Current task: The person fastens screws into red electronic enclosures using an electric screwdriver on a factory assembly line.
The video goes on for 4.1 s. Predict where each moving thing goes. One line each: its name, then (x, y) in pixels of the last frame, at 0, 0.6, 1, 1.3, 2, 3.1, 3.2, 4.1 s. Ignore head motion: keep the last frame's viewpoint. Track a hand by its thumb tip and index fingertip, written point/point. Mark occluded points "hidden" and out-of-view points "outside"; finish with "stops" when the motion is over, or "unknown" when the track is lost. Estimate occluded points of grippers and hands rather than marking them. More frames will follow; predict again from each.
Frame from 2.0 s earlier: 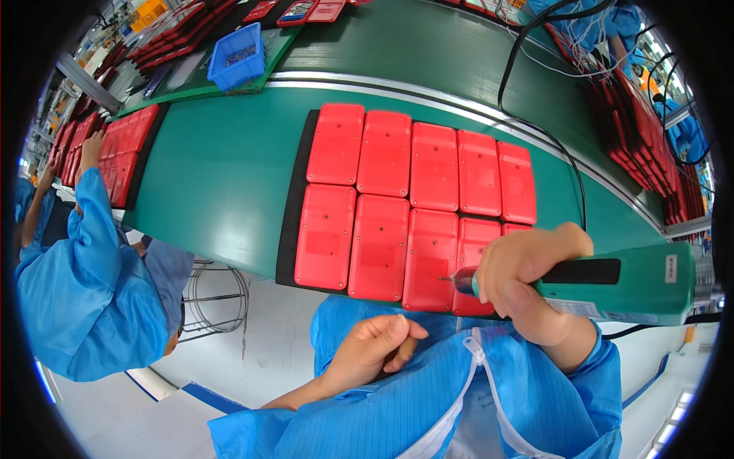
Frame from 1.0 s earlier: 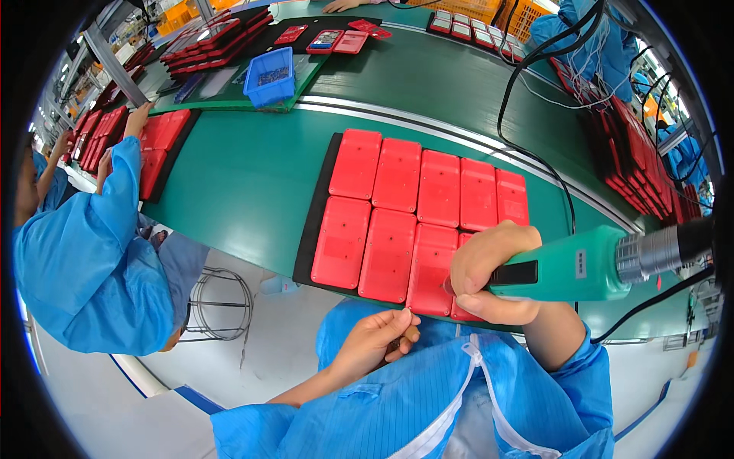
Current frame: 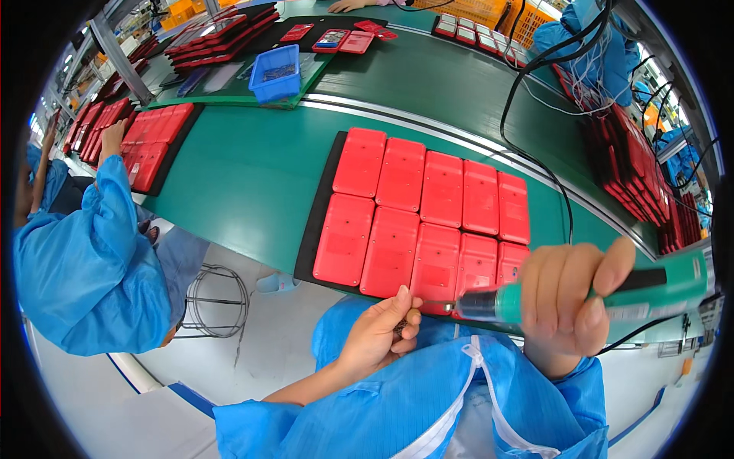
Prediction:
green electric screwdriver: (596, 294) (575, 316) (563, 325) (549, 318) (495, 263) (522, 220) (554, 253) (546, 252)
bunch of small dark screws: (399, 329) (402, 328) (398, 332) (395, 336) (389, 343) hidden hidden hidden
left hand: (399, 288)/(419, 305) (404, 285)/(425, 314) (408, 290)/(422, 321) (399, 288)/(417, 318) (393, 311)/(411, 308) (376, 310)/(391, 322) (380, 311)/(397, 324) (411, 309)/(424, 328)
right hand: (596, 309)/(611, 274) (546, 347)/(577, 307) (528, 370)/(561, 329) (516, 349)/(549, 309) (451, 286)/(467, 248) (471, 232)/(488, 214) (525, 266)/(549, 233) (505, 292)/(520, 262)

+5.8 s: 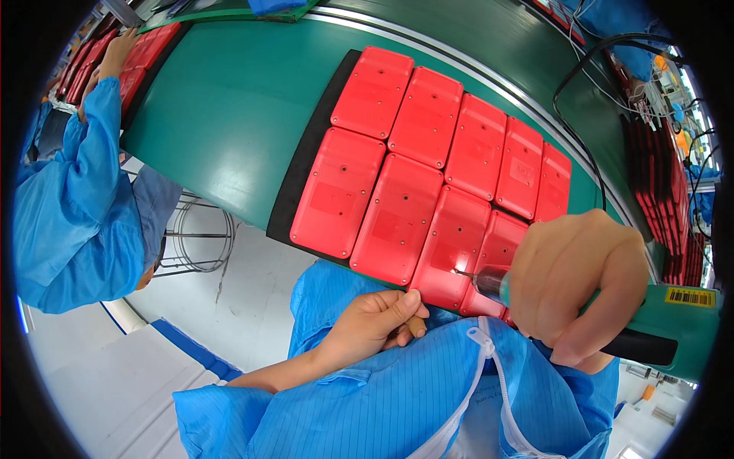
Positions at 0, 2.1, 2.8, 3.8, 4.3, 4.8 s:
green electric screwdriver: (614, 314) (628, 313) (627, 317) (618, 290) (621, 275) (622, 272)
right hand: (576, 370)/(565, 348) (579, 364)/(568, 360) (591, 366)/(562, 370) (602, 361)/(567, 354) (608, 336)/(580, 353) (563, 363)/(573, 327)

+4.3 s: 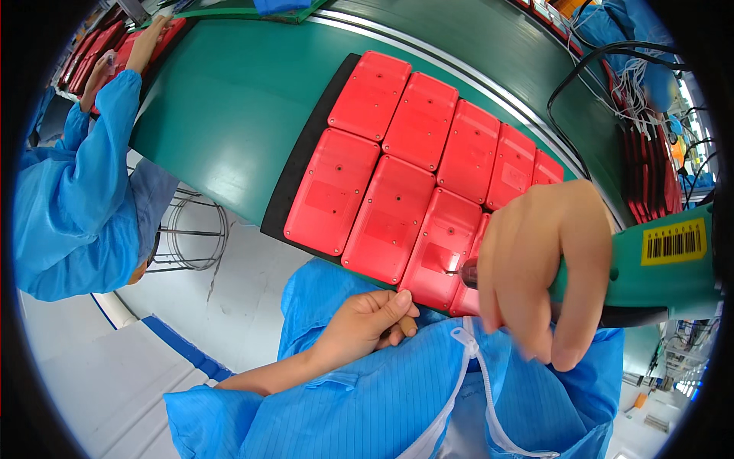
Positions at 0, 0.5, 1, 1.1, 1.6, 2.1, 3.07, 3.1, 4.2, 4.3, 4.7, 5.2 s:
green electric screwdriver: (608, 271) (609, 269) (640, 275) (647, 305) (631, 394) (556, 390) (316, 175) (311, 174) (649, 228) (630, 252) (566, 261) (424, 154)
left hand: (406, 292)/(416, 319) (406, 292)/(414, 317) (379, 283)/(396, 309) (364, 262)/(388, 290) (341, 238)/(366, 272) (336, 238)/(359, 274) (312, 268)/(335, 292) (311, 267)/(334, 292) (326, 267)/(351, 278) (337, 267)/(359, 281) (337, 272)/(352, 289) (184, 195)/(198, 209)
right hand: (596, 329)/(568, 348) (551, 359)/(560, 322) (675, 352)/(697, 281) unknown

